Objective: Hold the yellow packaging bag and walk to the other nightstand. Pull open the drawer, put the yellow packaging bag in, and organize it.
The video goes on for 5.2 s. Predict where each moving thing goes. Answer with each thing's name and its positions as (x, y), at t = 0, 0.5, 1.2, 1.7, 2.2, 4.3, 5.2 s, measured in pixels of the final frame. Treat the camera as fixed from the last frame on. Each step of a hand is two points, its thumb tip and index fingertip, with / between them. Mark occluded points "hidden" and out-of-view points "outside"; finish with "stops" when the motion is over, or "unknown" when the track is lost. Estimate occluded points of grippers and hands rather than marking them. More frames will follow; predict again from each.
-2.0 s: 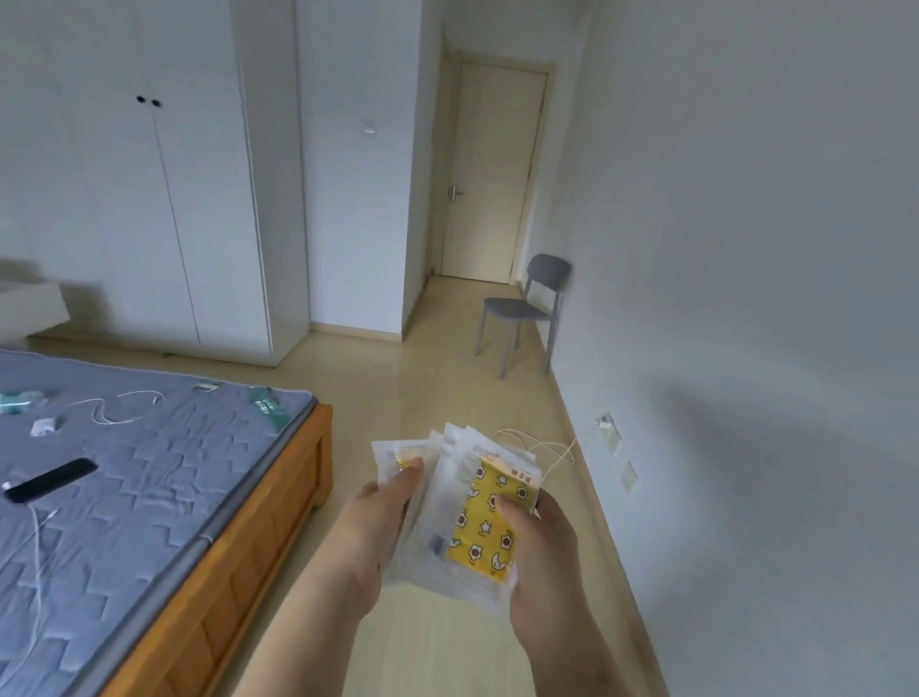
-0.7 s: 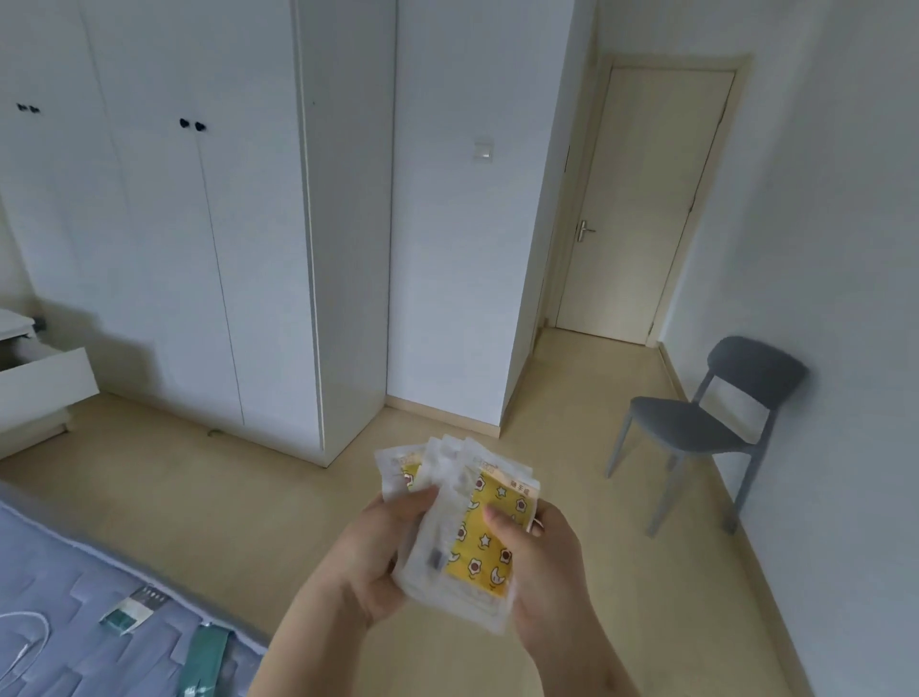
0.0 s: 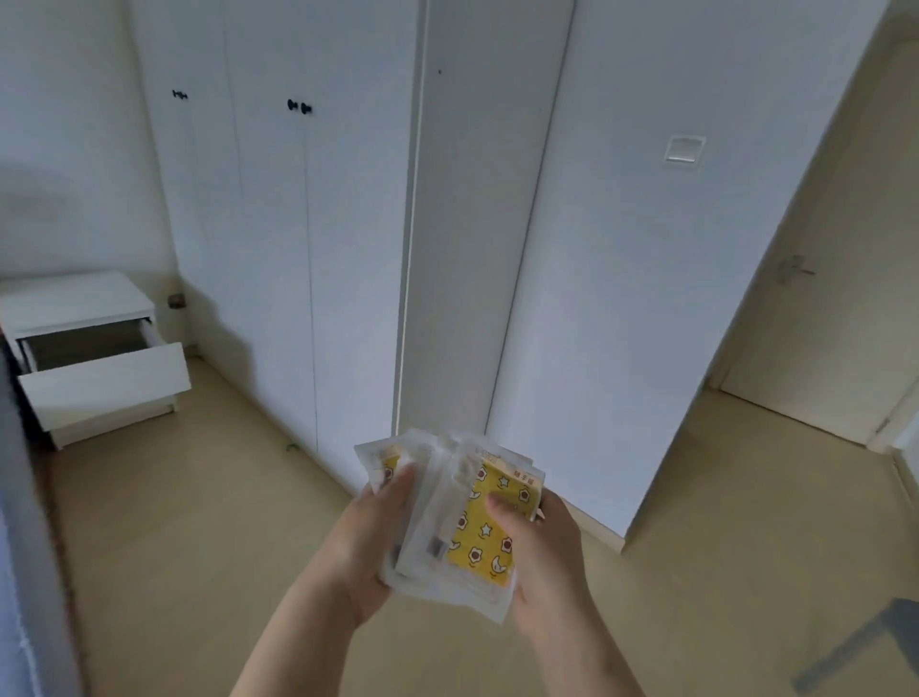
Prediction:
stack of yellow-and-white packets: (459, 520) (309, 391) (127, 320) (49, 293) outside outside outside
left hand: (409, 464)/(443, 470) (284, 373)/(298, 378) (115, 304)/(119, 307) (38, 286)/(37, 288) outside (0, 400)/outside outside
right hand: (482, 499)/(492, 488) (323, 378)/(324, 373) (144, 314)/(137, 310) (61, 286)/(55, 283) outside (13, 396)/(13, 395) outside/(2, 380)

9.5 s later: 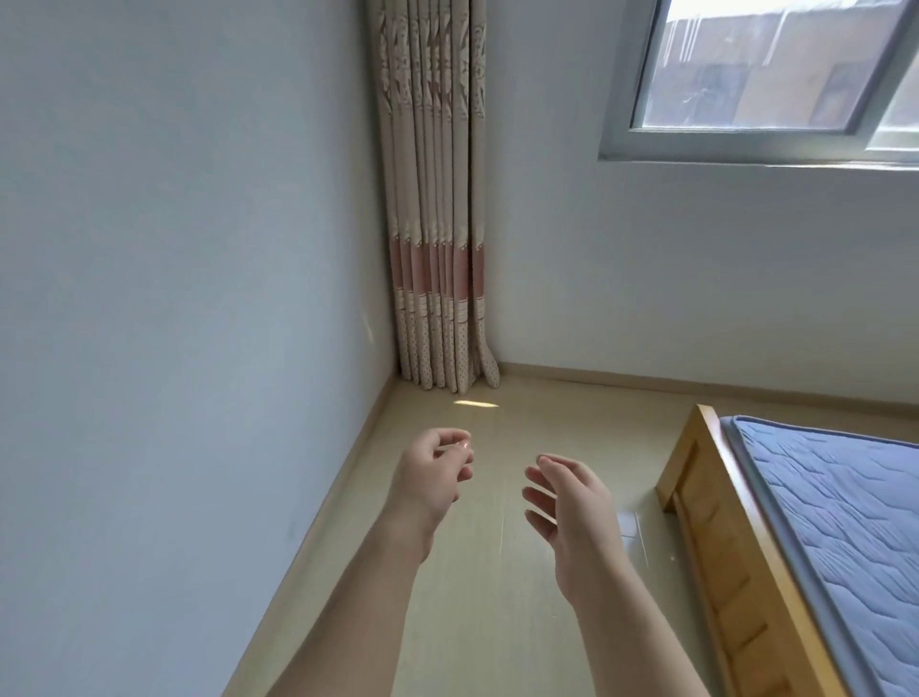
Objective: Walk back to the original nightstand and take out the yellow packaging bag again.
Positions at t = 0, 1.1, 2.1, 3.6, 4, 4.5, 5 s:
left hand: (461, 439)/(474, 434) (645, 256)/(653, 253) (817, 223)/(824, 221) outside outside outside outside
right hand: (538, 461)/(530, 460) (676, 263)/(672, 262) (842, 233)/(839, 231) outside outside outside outside

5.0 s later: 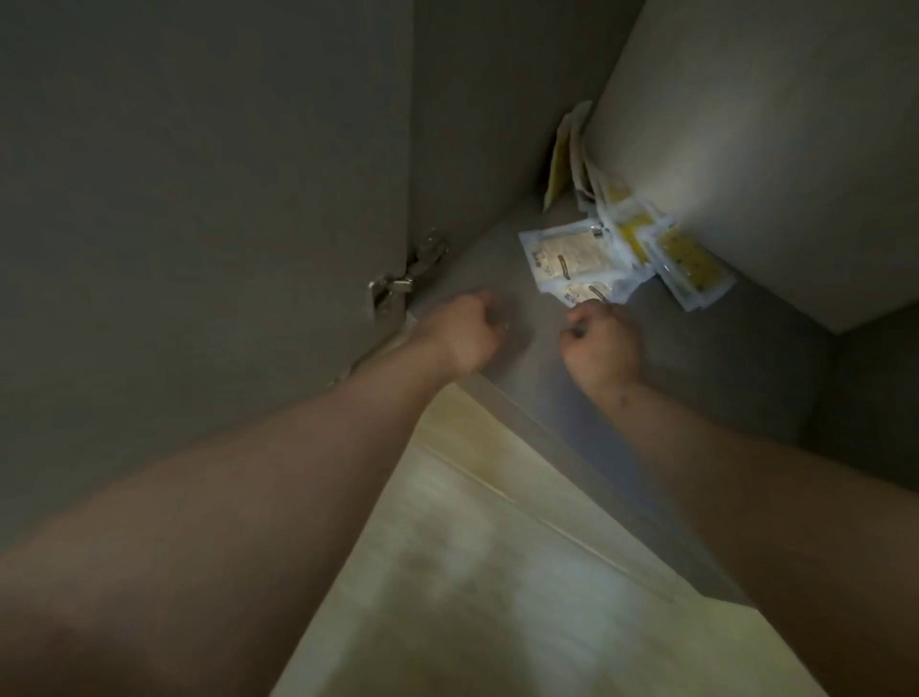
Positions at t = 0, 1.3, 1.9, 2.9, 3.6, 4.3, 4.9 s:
bunch of yellow-and-white packets: (596, 262) (552, 311) (563, 314) (549, 375) (489, 385) (448, 366) (466, 366)
single yellow-and-white packet: hidden hidden hidden (585, 312) (530, 383) stops
left hand: (503, 324)/(501, 300) (565, 364)/(545, 300) (533, 318)/(551, 281) (497, 349)/(515, 329) (468, 385)/(464, 380) (462, 393)/(472, 377) (456, 379)/(466, 371)
right hand: (570, 332)/(566, 321) (636, 299)/(689, 276) (602, 286)/(636, 246) (575, 373)/(584, 319) (554, 430)/(530, 387) (685, 300)/(683, 311) (530, 372)/(549, 330)

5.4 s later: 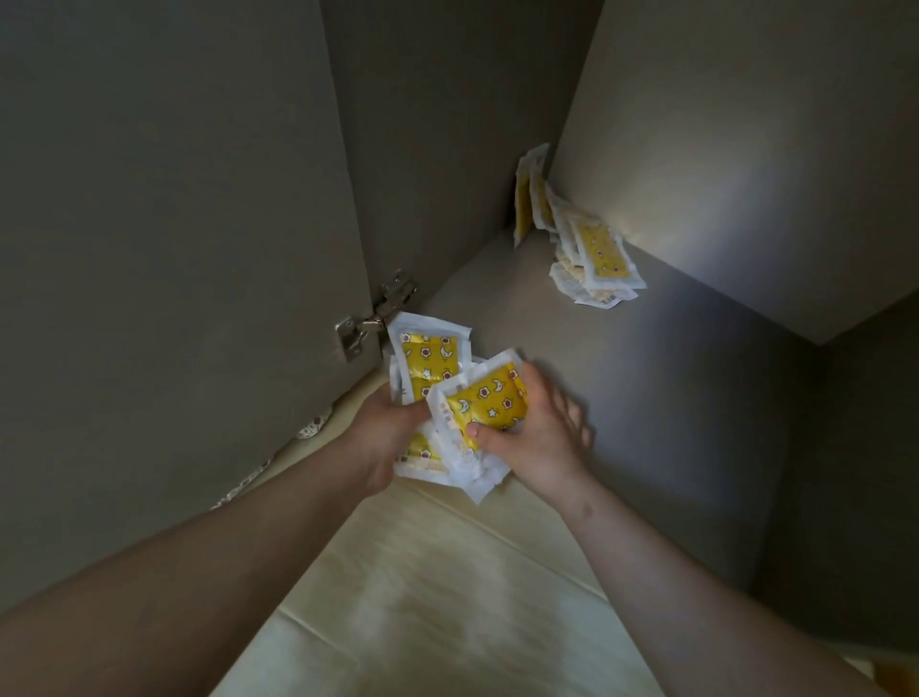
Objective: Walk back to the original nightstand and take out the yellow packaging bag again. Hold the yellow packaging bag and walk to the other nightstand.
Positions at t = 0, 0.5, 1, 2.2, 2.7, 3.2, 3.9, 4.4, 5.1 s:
bunch of yellow-and-white packets: (454, 402) (482, 378) (486, 375) hidden hidden hidden hidden hidden hidden
left hand: (450, 398)/(451, 387) (460, 372)/(470, 360) (471, 379)/(465, 361) unknown
right hand: (467, 421)/(518, 349) (495, 386)/(548, 337) (487, 377)/(540, 339) unknown

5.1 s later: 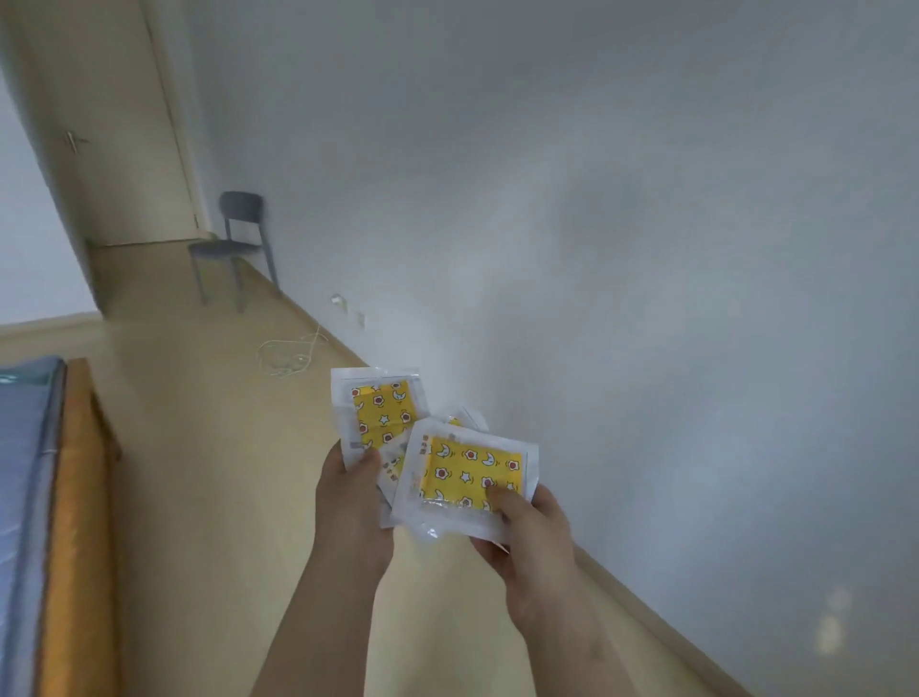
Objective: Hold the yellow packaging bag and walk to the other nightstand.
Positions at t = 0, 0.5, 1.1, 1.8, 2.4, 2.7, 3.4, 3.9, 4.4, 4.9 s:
bunch of yellow-and-white packets: (434, 454) (374, 303) (294, 252) (181, 225) (87, 203) (41, 196) outside outside outside outside
left hand: (385, 453)/(392, 416) (351, 302)/(357, 281) (266, 249)/(275, 240) (164, 223)/(162, 216) (74, 201)/(69, 191) (26, 187)/(20, 183) outside outside outside outside
right hand: (487, 493)/(482, 472) (405, 321)/(409, 314) (318, 262)/(317, 252) (200, 227)/(197, 221) (104, 205)/(103, 202) (56, 199)/(54, 197) outside outside outside outside

